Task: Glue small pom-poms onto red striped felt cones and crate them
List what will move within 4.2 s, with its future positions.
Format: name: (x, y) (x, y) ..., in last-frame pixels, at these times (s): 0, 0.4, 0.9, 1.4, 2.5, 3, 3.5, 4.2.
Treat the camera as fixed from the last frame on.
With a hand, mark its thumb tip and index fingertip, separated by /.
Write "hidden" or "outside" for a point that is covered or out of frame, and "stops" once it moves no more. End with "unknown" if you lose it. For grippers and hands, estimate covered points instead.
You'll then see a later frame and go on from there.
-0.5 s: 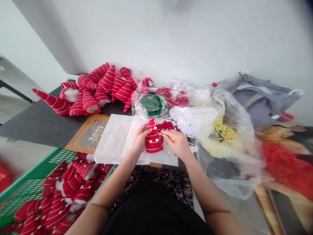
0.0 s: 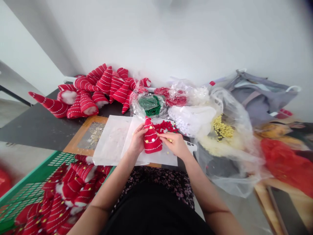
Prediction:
red striped felt cone: (152, 138) (141, 136) (144, 137) (149, 136) (152, 137) (151, 138) (150, 142) (148, 141)
left hand: (149, 130)/(149, 124) (137, 127)/(137, 122) (141, 129)/(141, 124) (148, 128)/(147, 123) (148, 128)/(148, 123) (148, 129)/(149, 123) (149, 133)/(149, 126) (145, 132)/(146, 125)
right hand: (161, 138)/(155, 137) (171, 127)/(169, 128) (150, 115)/(146, 115) (153, 119)/(154, 118) (155, 131)/(155, 131) (166, 125)/(166, 128) (157, 130)/(157, 131) (159, 138)/(163, 141)

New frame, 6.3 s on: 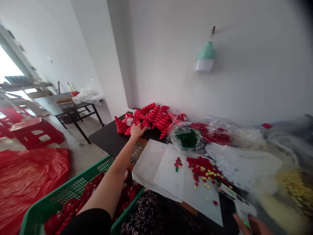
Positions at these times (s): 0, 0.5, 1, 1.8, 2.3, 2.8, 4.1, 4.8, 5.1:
red striped felt cone: (136, 124) (157, 155) (176, 171) (183, 172) (184, 172) (184, 173) (183, 173) (188, 177) (188, 177)
white hot glue gun: (255, 212) (276, 214) (235, 207) (220, 212) (220, 213) (224, 210) (224, 207) (218, 214) (226, 213)
left hand: (147, 126)/(142, 123) (152, 152)/(157, 147) (180, 163)/(178, 158) (190, 163)/(185, 160) (190, 163)/(186, 160) (186, 159)/(184, 159) (182, 157)/(184, 159) (193, 164)/(190, 163) (192, 162)/(189, 162)

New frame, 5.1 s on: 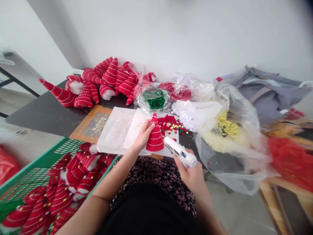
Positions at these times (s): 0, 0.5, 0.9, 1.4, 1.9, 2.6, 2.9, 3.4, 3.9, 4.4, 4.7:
white hot glue gun: (181, 153) (177, 150) (184, 147) (184, 147) (178, 143) (180, 141) (180, 142) (198, 141) (196, 143) stops
left hand: (156, 123)/(155, 124) (157, 125)/(156, 124) (154, 124)/(154, 122) (154, 124)/(154, 122) (156, 127)/(157, 124) (157, 128)/(157, 125) (156, 127)/(156, 125) (147, 123)/(149, 122) stops
right hand: (176, 157)/(175, 152) (174, 155)/(172, 150) (176, 153)/(173, 154) (177, 152)/(177, 149) (172, 149)/(171, 145) (172, 146)/(173, 143) (173, 148)/(174, 144) (197, 144)/(201, 151) (176, 127)/(174, 125) (172, 123)/(173, 124) (172, 122)/(173, 122)

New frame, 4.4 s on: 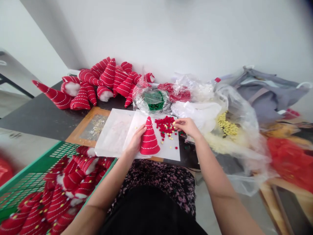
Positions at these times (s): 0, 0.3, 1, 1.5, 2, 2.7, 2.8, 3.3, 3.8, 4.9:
right hand: (172, 125)/(172, 125) (172, 124)/(173, 124) (165, 132)/(166, 130) (168, 138)/(166, 137) (172, 147)/(168, 148) (154, 130)/(150, 131) (160, 131)/(154, 130) (161, 137)/(160, 138) (163, 143)/(161, 144) (179, 123)/(176, 124)

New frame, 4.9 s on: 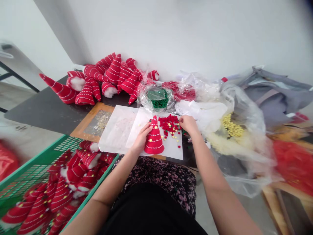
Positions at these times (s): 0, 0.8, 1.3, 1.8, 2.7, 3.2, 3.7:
right hand: (182, 123)/(179, 123) (171, 127)/(166, 127) (168, 127)/(168, 126) (156, 147)/(154, 150) (169, 114)/(168, 116) (158, 101)/(157, 102) (166, 104)/(165, 104)

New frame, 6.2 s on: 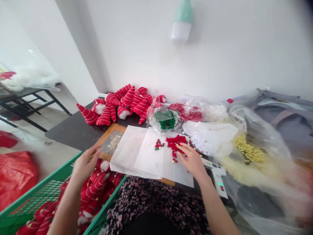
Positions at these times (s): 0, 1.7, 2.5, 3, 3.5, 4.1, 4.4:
white hot glue gun: (217, 173) hidden hidden (198, 191) (195, 193) (194, 190) (194, 190)
red striped felt cone: hidden (150, 144) (155, 147) (163, 157) (164, 157) (164, 160) (164, 161)
left hand: (103, 151)/(103, 148) (147, 131)/(144, 131) (152, 134)/(156, 136) (163, 144)/(163, 139) (164, 144)/(164, 140) (165, 147)/(164, 143) (166, 148)/(166, 144)

